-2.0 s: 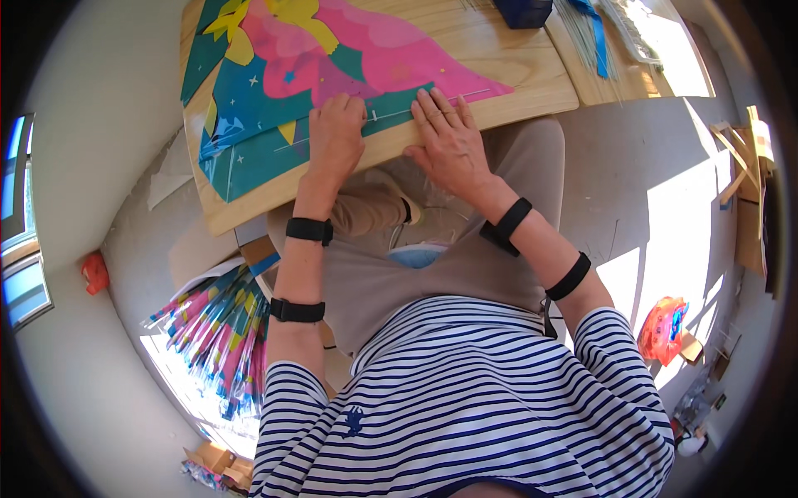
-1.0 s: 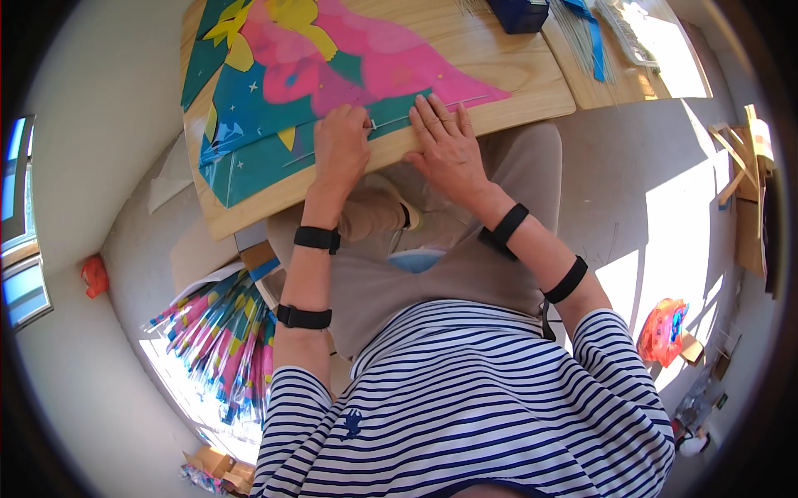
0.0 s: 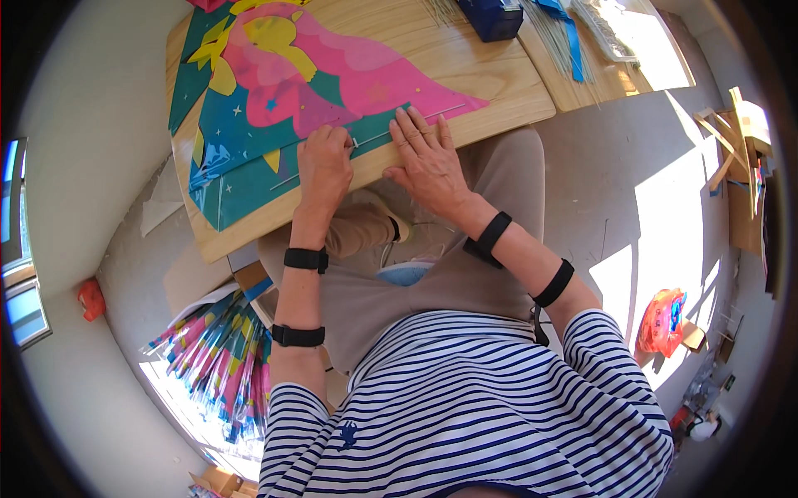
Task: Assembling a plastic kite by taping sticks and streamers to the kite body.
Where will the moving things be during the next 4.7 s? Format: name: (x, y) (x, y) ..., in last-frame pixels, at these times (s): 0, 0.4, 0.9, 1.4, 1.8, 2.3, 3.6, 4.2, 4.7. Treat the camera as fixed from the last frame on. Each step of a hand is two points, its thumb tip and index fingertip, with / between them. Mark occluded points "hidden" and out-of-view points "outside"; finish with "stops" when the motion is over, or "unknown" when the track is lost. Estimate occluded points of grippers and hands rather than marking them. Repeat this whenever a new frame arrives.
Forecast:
thin pale kite stick: hidden hidden outside (453, 15) (483, 90) (433, 157) (378, 164) (538, 130) (541, 129)
long strip of clear tape: hidden hidden hidden hidden hidden hidden (544, 53) (578, 167) (568, 153)
left hand: (348, 146)/(346, 144) (345, 147)/(343, 145) (365, 167)/(365, 163) (378, 167)/(377, 163) (431, 141)/(438, 129) (403, 135)/(409, 127) (349, 141)/(349, 142) (528, 105)/(529, 108) (534, 107)/(535, 112)
right hand: (390, 172)/(397, 125) (389, 171)/(395, 125) (437, 29)/(447, 33) (475, 66)/(475, 73) (544, 226)/(542, 235) (538, 285)/(538, 293) (562, 88)/(562, 97) (595, 252)/(593, 257) (591, 256)/(588, 258)

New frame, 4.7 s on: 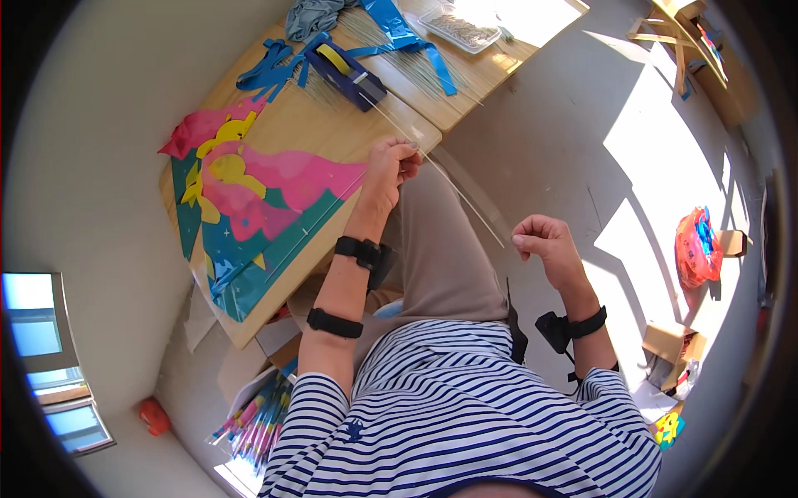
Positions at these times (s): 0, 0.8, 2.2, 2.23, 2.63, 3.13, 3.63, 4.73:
long strip of clear tape: (451, 166) (411, 155) (416, 192) (408, 195) (327, 261) (302, 295) (305, 303) (296, 271)
left hand: (413, 145)/(415, 149) (307, 98)/(304, 98) (293, 140)/(296, 135) (281, 154)/(284, 148) (214, 293)/(215, 290) (221, 328)/(215, 326) (237, 341)/(232, 341) (235, 325)/(232, 324)
right hand: (517, 239)/(517, 241) (518, 245)/(517, 243) (517, 240)/(519, 235) (515, 239)/(517, 235) (470, 229)/(473, 229) (433, 238)/(428, 236) (429, 233)/(425, 231) (382, 178)/(380, 176)

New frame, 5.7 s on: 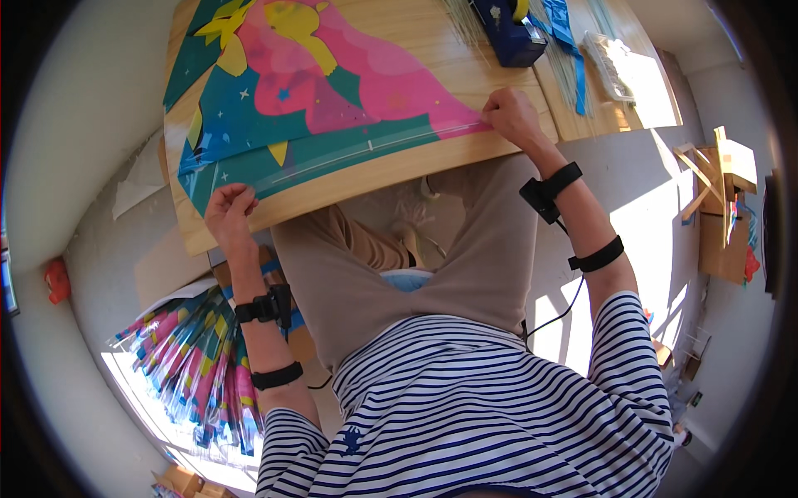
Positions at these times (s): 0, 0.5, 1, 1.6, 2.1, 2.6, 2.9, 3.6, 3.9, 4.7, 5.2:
left hand: (248, 189)/(242, 187) (249, 188)/(243, 185) (256, 186)/(250, 184) (257, 185)/(252, 184) (258, 186)/(253, 184) (263, 185)/(257, 183) (265, 185)/(258, 184) (265, 184)/(259, 183) (264, 185)/(258, 183) (261, 187)/(249, 186) (280, 201)/(267, 187)

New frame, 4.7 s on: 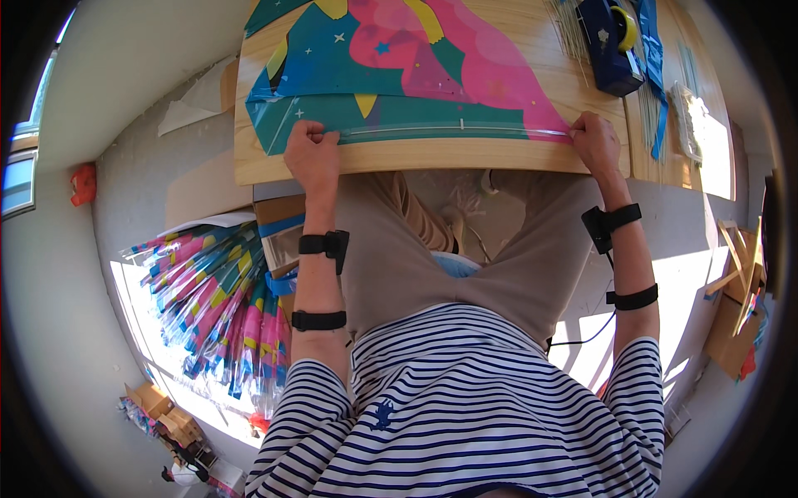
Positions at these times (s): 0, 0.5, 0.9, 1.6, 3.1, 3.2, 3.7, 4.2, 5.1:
left hand: (334, 134)/(321, 129) (352, 152)/(343, 134) (360, 162)/(344, 136) (365, 162)/(347, 135) (410, 157)/(402, 129) (423, 162)/(416, 133) (425, 165)/(416, 135) (421, 164)/(416, 135) (438, 164)/(439, 129)
right hand: (574, 132)/(577, 131) (575, 132)/(575, 130) (573, 130)/(574, 127) (445, 114)/(441, 110) (472, 122)/(467, 117) (468, 124)/(465, 117) (511, 129)/(505, 120) (562, 131)/(559, 126) (589, 141)/(595, 141)

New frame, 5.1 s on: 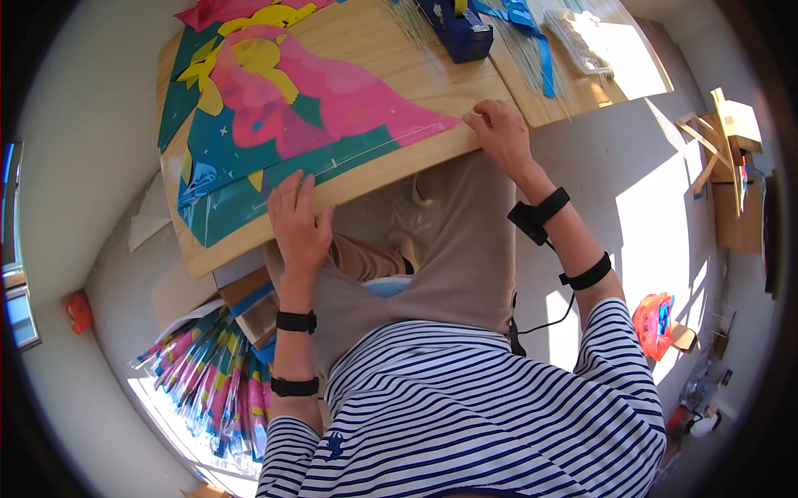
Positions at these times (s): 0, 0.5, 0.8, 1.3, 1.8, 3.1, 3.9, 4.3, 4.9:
short piece of clear tape: hidden hidden hidden hidden hidden hidden (480, 49) (498, 64) (312, 139)
left hand: (330, 206)/(315, 177) (436, 188)/(425, 132) (431, 188)/(425, 132) unknown
right hand: (468, 117)/(478, 113) (455, 118)/(463, 119) (461, 117)/(467, 118) (442, 115)/(454, 110) (466, 94)/(477, 93) (503, 52)/(490, 57) (482, 47)/(484, 54) (495, 65)/(495, 69) (329, 146)/(335, 147)

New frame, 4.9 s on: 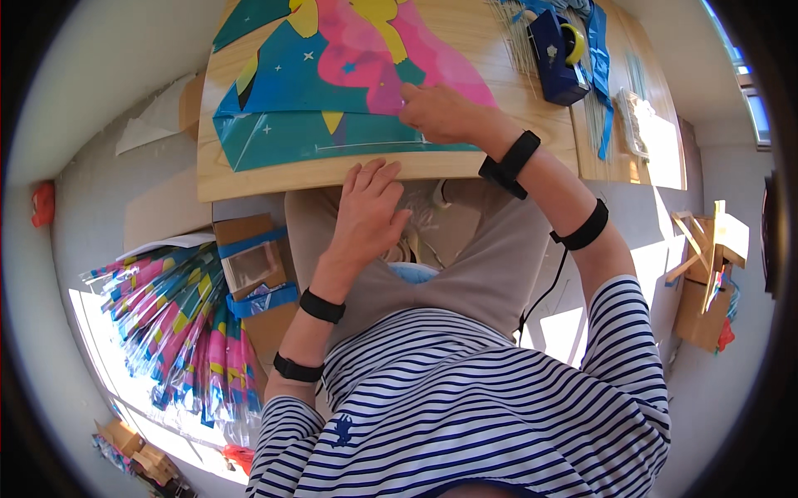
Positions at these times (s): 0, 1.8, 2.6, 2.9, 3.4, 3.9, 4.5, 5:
short piece of clear tape: (404, 106) (419, 135) hidden hidden hidden hidden hidden hidden
left hand: (402, 214)/(399, 193) (426, 194)/(425, 167) (424, 186)/(428, 154) (415, 194)/(409, 178) (412, 197)/(405, 182) stops
right hand: (419, 119)/(424, 123) (419, 127)/(427, 118) (415, 123)/(413, 117) (553, 77)/(562, 77) (575, 72)/(575, 76) (581, 88)/(576, 90) (582, 103)/(572, 102) (566, 94)/(563, 93)

